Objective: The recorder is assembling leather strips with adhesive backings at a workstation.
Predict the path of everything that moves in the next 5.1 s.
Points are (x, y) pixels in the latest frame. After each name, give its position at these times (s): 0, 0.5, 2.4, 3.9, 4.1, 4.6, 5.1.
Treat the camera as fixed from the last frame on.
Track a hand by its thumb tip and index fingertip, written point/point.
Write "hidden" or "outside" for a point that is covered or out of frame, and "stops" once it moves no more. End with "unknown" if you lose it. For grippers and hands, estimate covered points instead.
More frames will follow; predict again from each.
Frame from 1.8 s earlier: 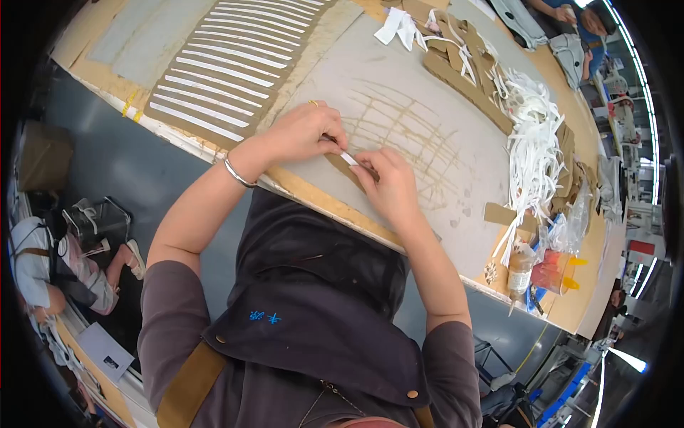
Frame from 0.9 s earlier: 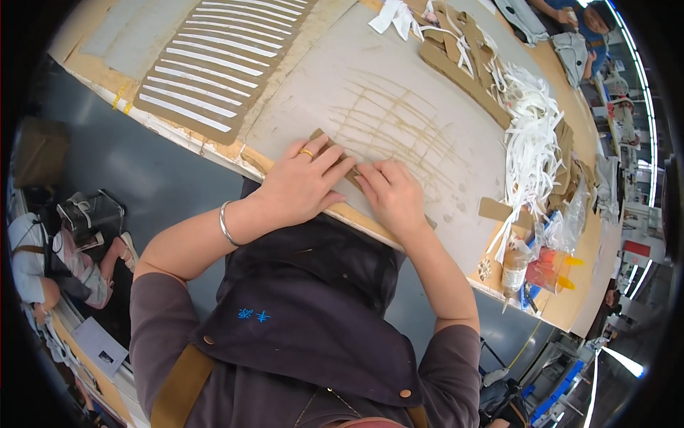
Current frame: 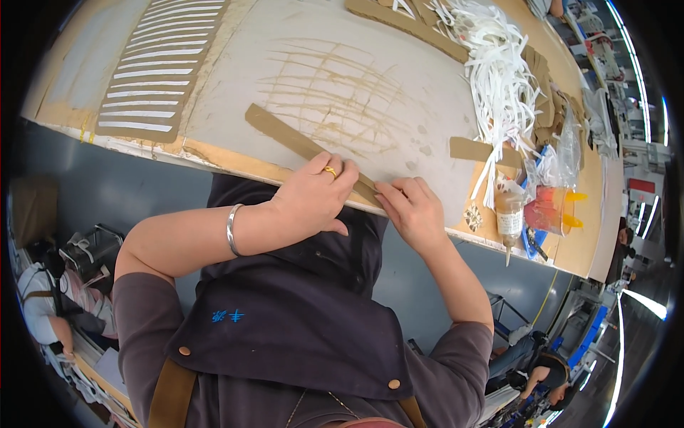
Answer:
brown leather strip with white backing: (337, 168) (335, 168) (590, 65) hidden hidden hidden hidden
brown leather strip with white backing: (135, 126) (135, 126) (135, 126) (136, 118) (45, 152) (229, 139) (276, 149)
left hand: (334, 229)/(353, 173) (351, 242)/(378, 192) (255, 140)/(247, 142) (119, 121)/(122, 119) (33, 160)/(36, 154) (263, 156)/(256, 149) (256, 147)/(256, 134)
right hand: (381, 198)/(382, 185) (394, 211)/(391, 197) (598, 82)/(602, 80) (200, 113)/(193, 112) (201, 114)/(192, 111) (297, 146)/(294, 129) (298, 150)/(299, 133)

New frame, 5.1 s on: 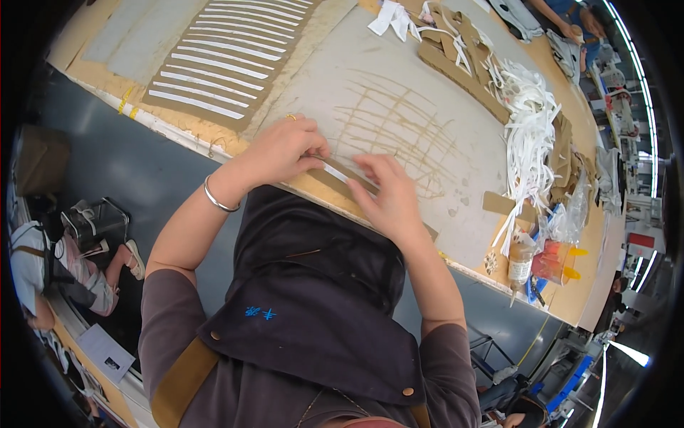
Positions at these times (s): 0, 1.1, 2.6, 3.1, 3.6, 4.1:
left hand: (315, 168)/(318, 156) (316, 191)/(326, 151) (319, 194)/(321, 138) (329, 208)/(339, 157) (342, 234)/(362, 179) (356, 249)/(383, 201)
right hand: (358, 181)/(361, 165) (336, 168)/(332, 158) (361, 183)/(360, 173) (364, 185)/(361, 176) (388, 208)/(387, 198) (401, 226)/(397, 208)

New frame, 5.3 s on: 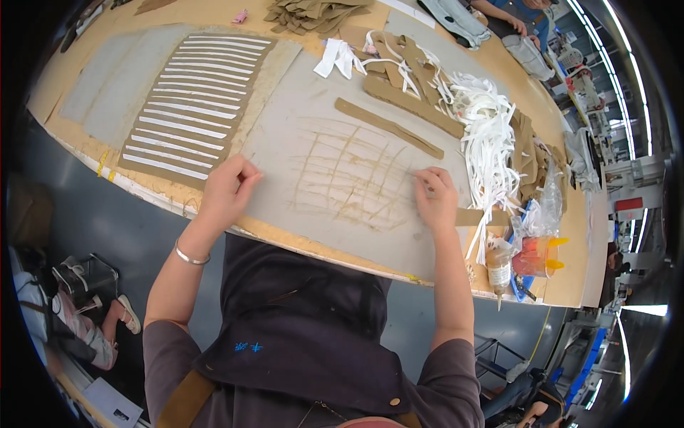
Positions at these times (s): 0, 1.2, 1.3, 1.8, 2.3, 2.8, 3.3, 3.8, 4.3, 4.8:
brown leather strip with white backing: (165, 167) (165, 167) (165, 167) (165, 167) (161, 168) (174, 154) (96, 146) (317, 224) (306, 211) (299, 214)
left hand: (258, 175)/(250, 176) (380, 144)/(383, 125) (381, 145)/(383, 126) (369, 139)/(370, 115) (209, 182)/(208, 167) (154, 153)/(158, 155) (114, 162)/(112, 158) (271, 198)/(273, 182) (276, 196)/(280, 192) (256, 199)/(271, 188)
right hand: (419, 181)/(418, 171) (403, 141)/(396, 128) (402, 142)/(394, 128) (407, 150)/(402, 136) (333, 163)/(325, 148) (245, 173)/(227, 161) (239, 170)/(232, 147) (389, 244)/(392, 233) (298, 207)/(297, 197) (308, 214)/(303, 207)

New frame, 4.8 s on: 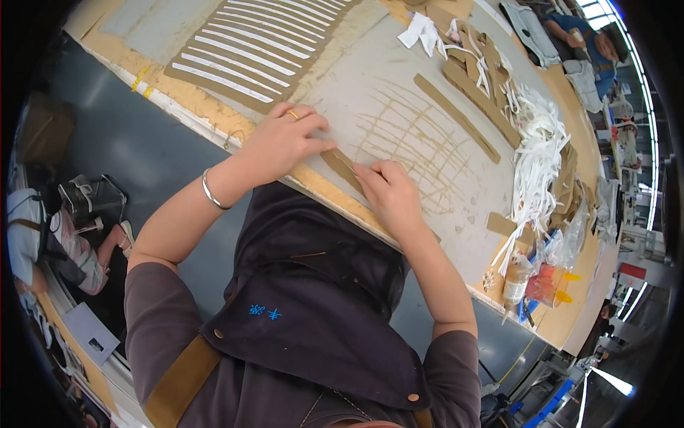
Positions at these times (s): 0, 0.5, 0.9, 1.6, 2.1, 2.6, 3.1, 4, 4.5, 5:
brown leather strip with white backing: (355, 175) (361, 182) (366, 186) (363, 185) (355, 174) (370, 194) (369, 195) (431, 163) (454, 123) (454, 123)
brown leather strip with white backing: (221, 83) (221, 83) (221, 83) (221, 83) (221, 83) (221, 83) (221, 83) (221, 83) (214, 89) (227, 64)
left hand: (309, 148)/(329, 141) (336, 188)/(347, 151) unknown
right hand: (359, 179)/(356, 170) (364, 185)/(367, 171) (367, 209)/(370, 190) (369, 187)/(368, 176) (363, 178)/(361, 167) (392, 209)/(394, 200) (413, 236)/(413, 224) (490, 203)/(493, 199) (411, 141)/(405, 130) (319, 105)/(302, 94)

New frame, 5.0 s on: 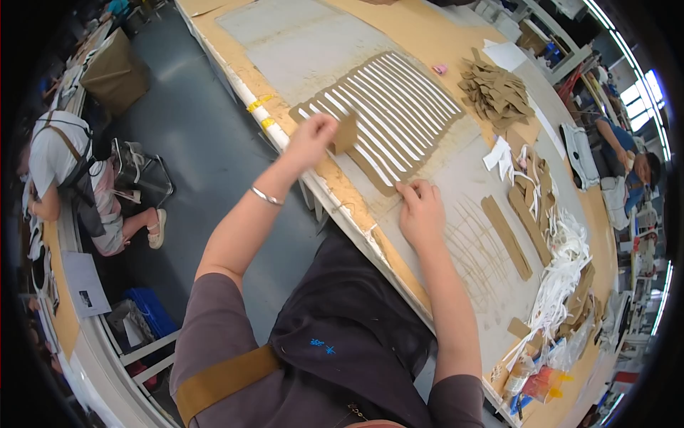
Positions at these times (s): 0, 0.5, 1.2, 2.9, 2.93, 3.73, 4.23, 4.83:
brown leather strip with white backing: (344, 134) (202, 32) (443, 284) (436, 271) (434, 271) (437, 296) (436, 295) (429, 299)
left hand: (330, 125)/(332, 129) (239, 41)/(237, 38) (401, 306)/(410, 302) (409, 271)/(429, 248) (410, 278)/(430, 252) (407, 335)/(445, 305) (402, 339)/(448, 320) (421, 335)/(446, 327)
right hand: (408, 201)/(398, 187) (423, 198)/(429, 175) (470, 323)/(477, 318) (428, 264)/(431, 255) (429, 266)/(432, 257) (450, 330)/(455, 323) (447, 343)/(454, 329) (434, 348)/(441, 345)

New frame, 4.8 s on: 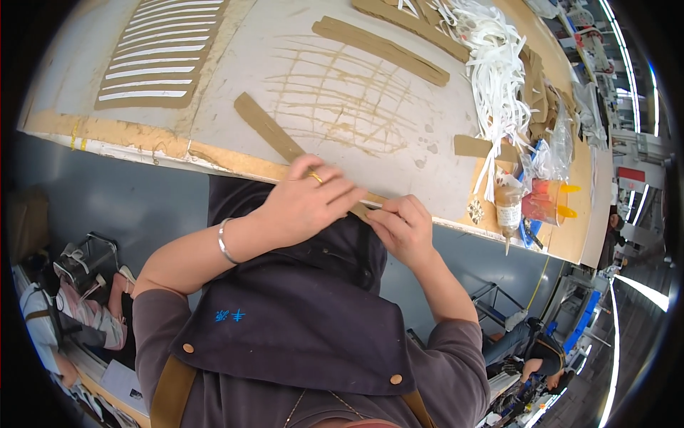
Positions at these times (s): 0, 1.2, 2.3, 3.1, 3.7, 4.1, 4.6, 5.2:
brown leather strip with white backing: (310, 171) (376, 55) stops
brown leather strip with white backing: (142, 95) (142, 95) (141, 70) (255, 127) (295, 162) (282, 152) stops
left hand: (339, 215)/(360, 191) (259, 61)/(278, 49) (120, 66)/(125, 65) (314, 140)/(310, 134) (257, 131)/(261, 113) (263, 150)/(266, 136) (260, 135)/(264, 130) (268, 164)/(266, 123)
right hand: (370, 219)/(374, 213) (455, 101)/(453, 93) (231, 75)/(221, 72) (336, 118)/(334, 103) (392, 162)/(400, 149) (286, 153)/(295, 139) (288, 147)/(288, 140) (277, 135)/(273, 126)

